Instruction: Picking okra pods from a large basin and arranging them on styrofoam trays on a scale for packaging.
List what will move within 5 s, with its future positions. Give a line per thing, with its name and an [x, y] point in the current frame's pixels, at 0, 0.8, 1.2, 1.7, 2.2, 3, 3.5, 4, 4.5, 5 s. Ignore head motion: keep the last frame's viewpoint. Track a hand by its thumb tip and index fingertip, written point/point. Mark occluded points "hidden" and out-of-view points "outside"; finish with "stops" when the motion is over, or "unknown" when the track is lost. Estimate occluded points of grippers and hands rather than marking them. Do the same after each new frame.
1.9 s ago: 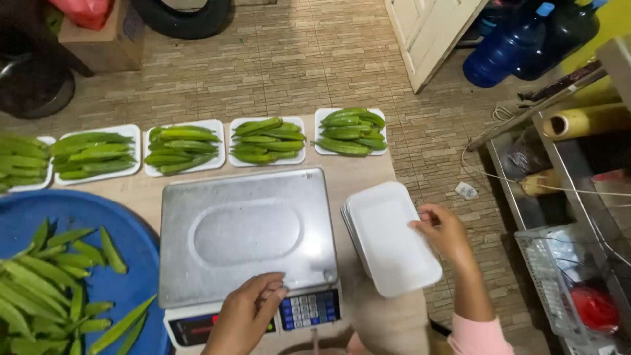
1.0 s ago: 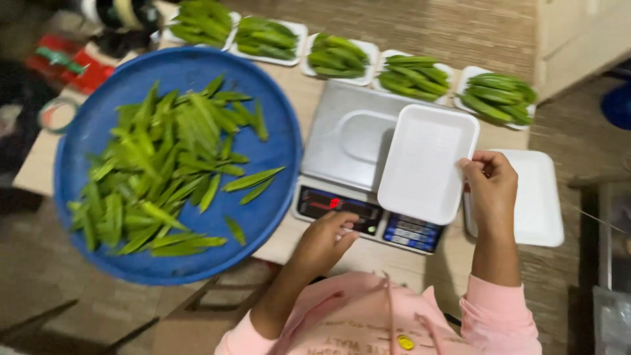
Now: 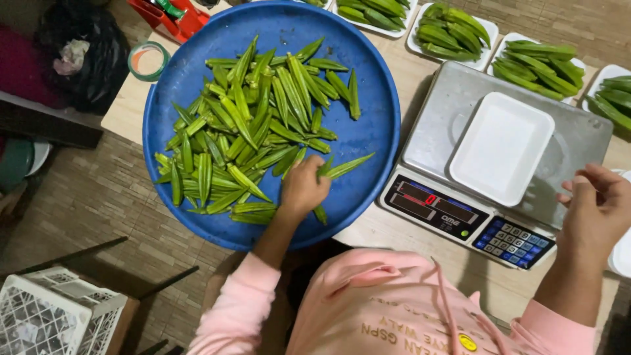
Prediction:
bunch of short okra pods: [323, 170] [297, 159] [303, 160] [303, 170] [298, 167] [301, 157] [443, 157] [528, 131] [530, 124] [538, 133]
left hand: [320, 177]/[321, 167] [299, 169]/[282, 156] [305, 168]/[293, 162] [301, 180]/[292, 168] [297, 178]/[284, 169] [295, 172]/[289, 161] [448, 169]/[435, 162] [521, 138]/[504, 126] [523, 122]/[504, 119] [528, 140]/[526, 135]
right hand: [584, 182]/[589, 170] [551, 185]/[548, 176] [586, 204]/[580, 196] [608, 217]/[599, 213] [594, 215]/[585, 210] [447, 176]/[441, 169] [440, 186]/[452, 172] [517, 149]/[539, 145] [531, 145]/[536, 144] [526, 152]/[533, 152]

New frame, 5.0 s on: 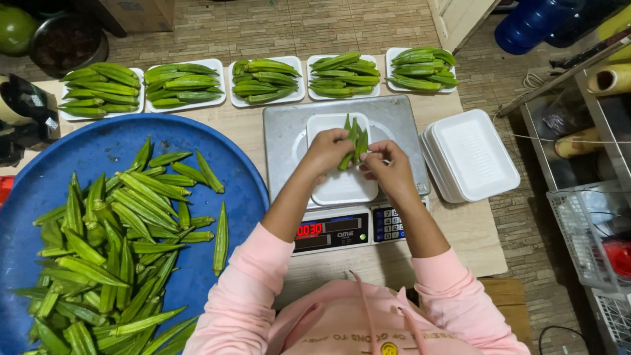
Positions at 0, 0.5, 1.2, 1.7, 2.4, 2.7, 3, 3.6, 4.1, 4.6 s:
long okra pod: [221, 239] [221, 239] [221, 239] [221, 239] [221, 239] [221, 239] [221, 239] [228, 218] [290, 197] [371, 160]
green okra pod: hidden hidden hidden hidden hidden hidden hidden hidden [279, 206] [324, 186]
left hand: [357, 146]/[357, 139] [336, 143]/[332, 138] [354, 142]/[344, 133] [330, 136]/[326, 137] [228, 184]/[218, 172] [188, 212]/[175, 195] [144, 216]/[133, 203] [235, 225]/[220, 219] [296, 199]/[283, 190] [333, 183]/[321, 167]
right hand: [362, 155]/[369, 150] [363, 162]/[369, 150] [349, 163]/[352, 151] [363, 160]/[368, 143] [378, 161]/[381, 141] [362, 165]/[361, 149] [366, 169]/[364, 153] [353, 184]/[349, 171] [303, 221]/[304, 204] [370, 178]/[379, 168]

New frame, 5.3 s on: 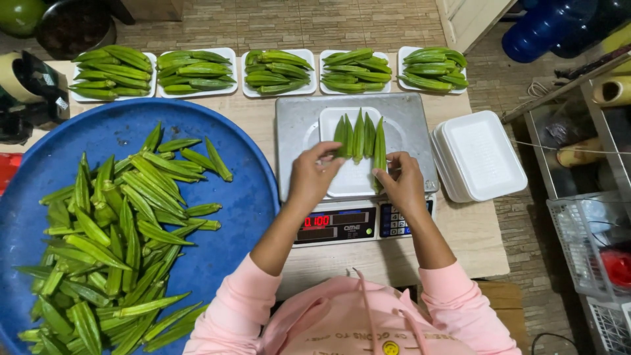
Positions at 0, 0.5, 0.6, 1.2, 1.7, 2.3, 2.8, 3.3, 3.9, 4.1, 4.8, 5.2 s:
green okra pod: [333, 156] [370, 168] [370, 167] [368, 164] [370, 163] [367, 159] stops
green okra pod: hidden hidden hidden hidden hidden hidden [198, 155] [259, 176] [294, 173] [316, 169] [373, 163] [349, 150]
short okra pod: hidden hidden hidden hidden hidden hidden hidden hidden [164, 134] [194, 129] [331, 131] [330, 134]
left hand: [345, 162]/[341, 143] [369, 161]/[365, 151] [369, 158]/[366, 150] [366, 166]/[364, 155] [373, 173]/[366, 161] [368, 171]/[357, 167] [215, 172]/[215, 157] [253, 169]/[247, 165] [195, 137]/[202, 139] [187, 130]/[189, 126] [333, 129]/[327, 128] [328, 130]/[324, 126]
right hand: [377, 170]/[389, 159] [380, 170]/[389, 159] [381, 169]/[388, 158] [380, 170]/[389, 154] [380, 170]/[387, 154] [395, 160]/[402, 149] [334, 193]/[335, 180] [267, 191]/[265, 168] [300, 189]/[300, 179] [322, 185]/[322, 177] [375, 183]/[382, 176] [347, 175]/[356, 165]

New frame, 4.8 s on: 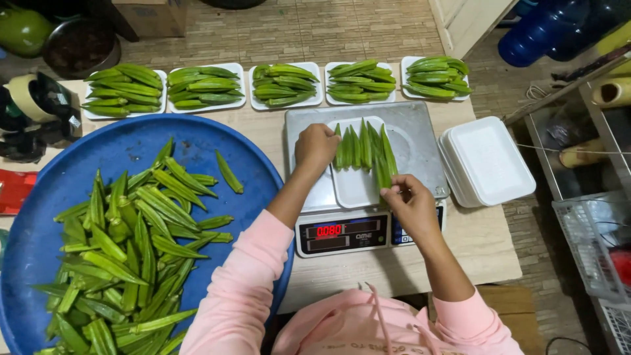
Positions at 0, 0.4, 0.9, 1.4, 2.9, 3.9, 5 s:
green okra pod: [382, 172] [357, 160] [351, 159] [349, 163] [352, 184] [344, 178] [341, 179]
short okra pod: [338, 141] [337, 145] [336, 141] [337, 141] [328, 137] [344, 98] [334, 137]
left hand: [340, 139]/[334, 138] [336, 141]/[332, 137] [343, 152]/[332, 144] [340, 154]/[332, 145] [334, 151]/[322, 136] [344, 113]/[339, 121] [333, 140]/[325, 141]
right hand: [384, 191]/[391, 184] [356, 185]/[364, 174] [351, 185]/[360, 165] [351, 189]/[359, 167] [354, 204]/[357, 182] [351, 203]/[354, 183] [347, 202]/[354, 185]

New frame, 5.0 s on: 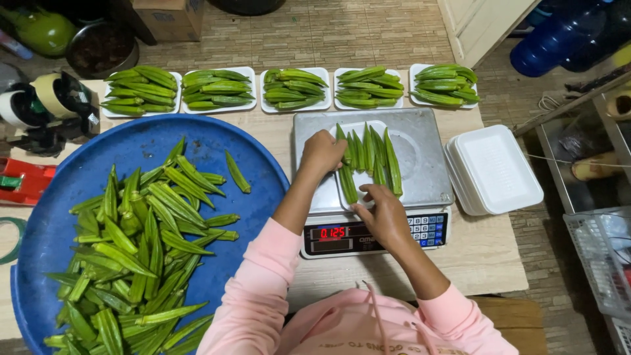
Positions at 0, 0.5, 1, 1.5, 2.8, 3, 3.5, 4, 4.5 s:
light green okra pod: hidden hidden hidden hidden [182, 182] [178, 184] [273, 168] [369, 177] [360, 172]
dark green okra pod: hidden hidden hidden hidden hidden hidden [251, 165] [329, 190] [317, 169]
left hand: [340, 145]/[333, 145] [344, 142]/[331, 141] [253, 168]/[230, 162] [238, 181]/[215, 167] [209, 188]/[199, 189] [204, 191]/[202, 192] [283, 175]/[247, 169] [352, 206]/[344, 179] [321, 186]/[318, 167]
right hand: [352, 206]/[360, 189] [356, 204]/[362, 189] [327, 217]/[328, 208] [299, 220]/[298, 213] [282, 227]/[280, 221] [287, 224]/[284, 219] [303, 217]/[300, 207] [378, 174]/[375, 170] [359, 179]/[365, 172]

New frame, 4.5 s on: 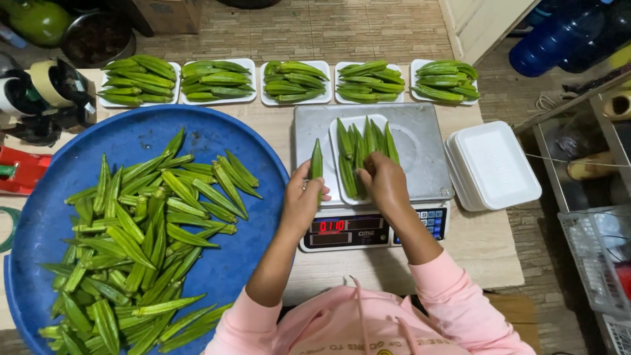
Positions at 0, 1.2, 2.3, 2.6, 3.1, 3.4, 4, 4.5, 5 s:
dark green okra pod: [317, 162] [354, 143] stops
ridged okra pod: [242, 169] [242, 169] [242, 162] [273, 167] [337, 152] [390, 139] [383, 156] [385, 143] [381, 140]
thick okra pod: [237, 177] [237, 177] [259, 177] [266, 177] [326, 167] [337, 165] [328, 156] [333, 154] [351, 142]
slender okra pod: [230, 189] [230, 189] [257, 209] [265, 215] [309, 215] [319, 205] [310, 198] [311, 197] [323, 185]
left hand: [321, 179]/[318, 159] [334, 136]/[332, 131] [257, 170]/[227, 163] [283, 169]/[271, 167] [346, 163]/[333, 153] [352, 154]/[342, 146] [332, 142]/[331, 142] [336, 144]/[332, 139] [357, 153]/[351, 126]
right hand: [359, 172]/[365, 165] [362, 155]/[377, 140] [329, 182]/[329, 173] [315, 197]/[315, 185] [340, 185]/[345, 163] [398, 165]/[397, 156] [391, 191]/[393, 181] [389, 164]/[394, 155] [393, 158]/[389, 159]

